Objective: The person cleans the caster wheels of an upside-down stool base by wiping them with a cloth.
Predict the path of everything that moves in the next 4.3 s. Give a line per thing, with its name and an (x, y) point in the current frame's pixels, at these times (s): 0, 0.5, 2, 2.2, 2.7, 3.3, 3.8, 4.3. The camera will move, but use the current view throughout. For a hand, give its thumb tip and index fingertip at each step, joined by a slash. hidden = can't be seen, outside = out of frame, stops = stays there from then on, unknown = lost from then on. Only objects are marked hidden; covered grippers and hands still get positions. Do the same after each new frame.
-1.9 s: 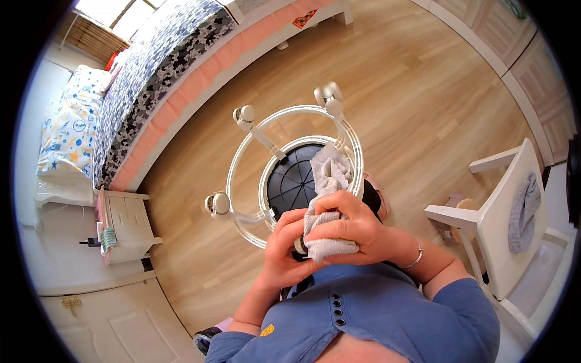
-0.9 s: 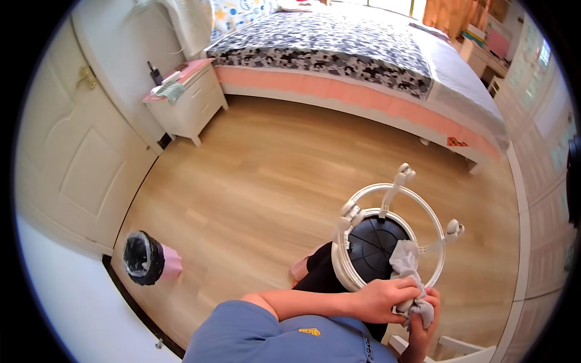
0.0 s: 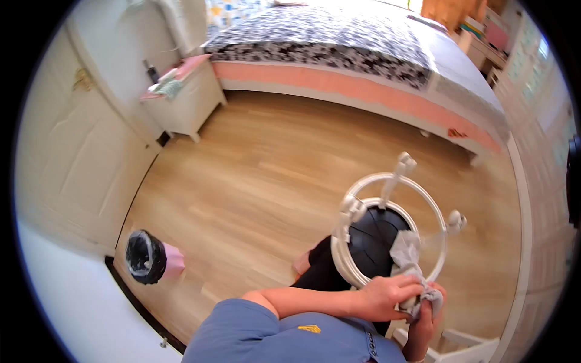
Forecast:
white wheeled stool with black seat: (383, 236) (405, 240) (412, 244) (411, 243) (410, 241) (407, 239) stops
light grey cleaning cloth: (413, 272) (427, 270) (430, 279) (432, 279) (432, 280) (427, 280) (429, 272) (428, 273)
left hand: (405, 316)/(423, 292) (408, 312)/(426, 288) (413, 308)/(431, 283) (414, 309)/(430, 284) (412, 310)/(428, 284) stops
right hand: (429, 299)/(431, 291) (432, 291)/(430, 280) (458, 299)/(440, 281) (453, 302)/(433, 281) (460, 303)/(430, 279) (458, 297)/(434, 278) (421, 299)/(428, 285) (436, 301)/(430, 286)

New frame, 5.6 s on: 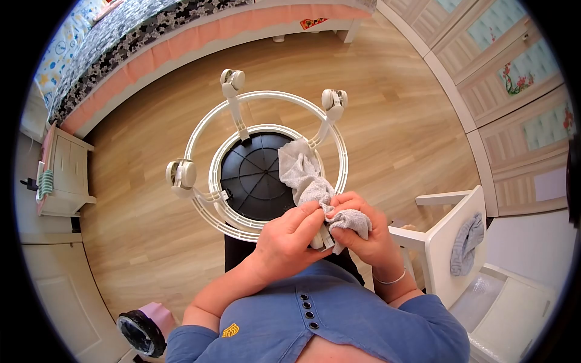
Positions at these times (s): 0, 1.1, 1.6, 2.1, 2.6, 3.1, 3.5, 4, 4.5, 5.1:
light grey cleaning cloth: (319, 191) (327, 192) (323, 191) (324, 190) (325, 193) (318, 189) (318, 193) (323, 195) (336, 198) (377, 184)
right hand: (332, 230)/(330, 214) (374, 196)/(335, 193) (330, 213)/(327, 207) (343, 230)/(332, 207) (350, 238)/(335, 216) (325, 211)/(323, 204) (334, 235)/(330, 221) (351, 196)/(331, 199) (378, 186)/(340, 187) (427, 197)/(400, 173)

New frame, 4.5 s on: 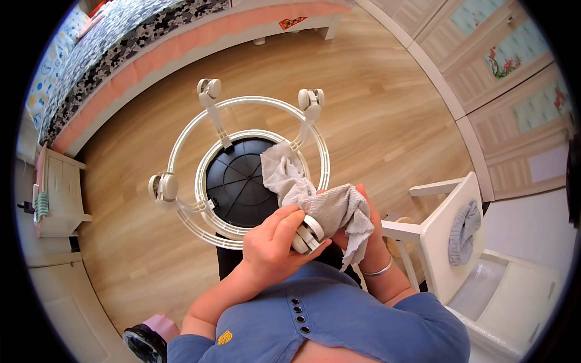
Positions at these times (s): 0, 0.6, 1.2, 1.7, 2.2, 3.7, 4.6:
white wheeled stool with black seat: (249, 175) (246, 176) (243, 177) (243, 177) (246, 176) (252, 174) (230, 183)
light grey cleaning cloth: (319, 200) (360, 181) (312, 200) (300, 190) (294, 197) (304, 194) (376, 172)
left hand: (324, 240)/(302, 214) (322, 240)/(303, 214) (316, 243)/(303, 212) (321, 239)/(303, 214) (315, 243)/(302, 216) (311, 250)/(300, 213) (189, 288)/(181, 252)
right hand: (362, 183)/(321, 187) (414, 190)/(383, 168) (341, 222)/(327, 207) (327, 239)/(321, 219) (312, 236)/(311, 218) (320, 236)/(311, 216) (403, 163)/(389, 148)

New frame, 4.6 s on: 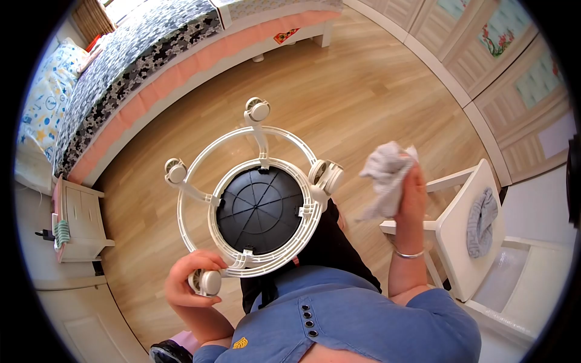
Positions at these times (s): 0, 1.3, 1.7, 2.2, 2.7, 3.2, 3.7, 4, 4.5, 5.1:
white wheeled stool with black seat: (254, 203) (231, 209) (230, 211) (230, 211) (227, 213) (229, 208) stops
light grey cleaning cloth: (387, 178) (299, 222) (300, 233) (297, 243) (315, 245) (297, 247) (304, 245) (296, 237) (300, 232) (295, 230)
left hand: (224, 301)/(215, 269) (283, 276)/(267, 235) (305, 279)/(280, 246) (311, 278)/(291, 245) (307, 276)/(291, 243) (308, 270)/(292, 240) (306, 268)/(292, 237) (306, 270)/(294, 238) (302, 268)/(293, 241) (300, 274)/(294, 243)
right hand: (411, 166)/(396, 154) (307, 252)/(297, 240) (307, 264)/(299, 251) (303, 272)/(287, 257) (323, 218)/(307, 214) (294, 261)/(291, 246) (316, 244)/(303, 229) (300, 271)/(294, 259) (312, 258)/(305, 234) (309, 262)/(300, 259)

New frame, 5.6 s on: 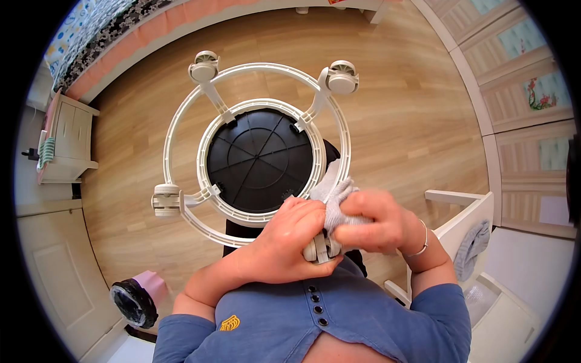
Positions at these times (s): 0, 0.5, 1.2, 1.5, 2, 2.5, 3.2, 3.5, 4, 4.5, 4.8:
white wheeled stool with black seat: (259, 157) (255, 155) (254, 157) (275, 157) (273, 153) (274, 155) (274, 155) (275, 154) (276, 155) (280, 154) (280, 153)
light grey cleaning cloth: (338, 201) (334, 204) (337, 211) (352, 224) (333, 225) (338, 223) (338, 216) (344, 221) (340, 229) (354, 243) (359, 239)
left hand: (333, 258)/(330, 226) (330, 256)/(325, 227) (328, 257)/(325, 226) (335, 265)/(342, 229) (317, 270)/(322, 226) (325, 275)/(327, 234) (326, 274)/(331, 226) (327, 276)/(336, 223) (326, 278)/(342, 219) (332, 278)/(329, 218) (331, 278)/(333, 243)
right hand: (341, 238)/(340, 234) (341, 242)/(341, 239) (336, 255)/(338, 254) (347, 250)/(352, 239) (332, 248)/(334, 238) (333, 254)/(335, 243) (334, 249)/(336, 240) (335, 261)/(338, 255) (334, 263)/(338, 252) (368, 211)/(347, 214) (379, 202)/(353, 205)

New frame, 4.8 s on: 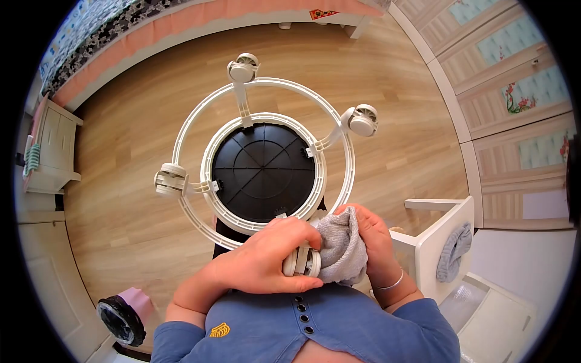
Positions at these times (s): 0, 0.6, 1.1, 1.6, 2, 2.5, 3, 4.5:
white wheeled stool with black seat: (263, 167) (264, 172) (259, 173) (261, 173) (260, 173) (232, 187) (230, 193) (260, 186)
light grey cleaning cloth: (341, 246) (330, 250) (321, 243) (323, 245) (322, 245) (330, 252) (308, 251) (318, 263)
left hand: (317, 284)/(317, 251) (319, 285)/(317, 250) (318, 286)/(312, 239) (320, 288)/(316, 238) (319, 288)/(316, 237) (330, 289)/(320, 252) (312, 291)/(298, 260) (306, 291)/(305, 256)
right hand: (358, 210)/(333, 214) (338, 261)/(332, 247) (320, 265)/(321, 254) (321, 267)/(320, 260) (320, 270)/(321, 262) (332, 264)/(334, 255) (315, 268)/(315, 260) (311, 284)/(313, 263)

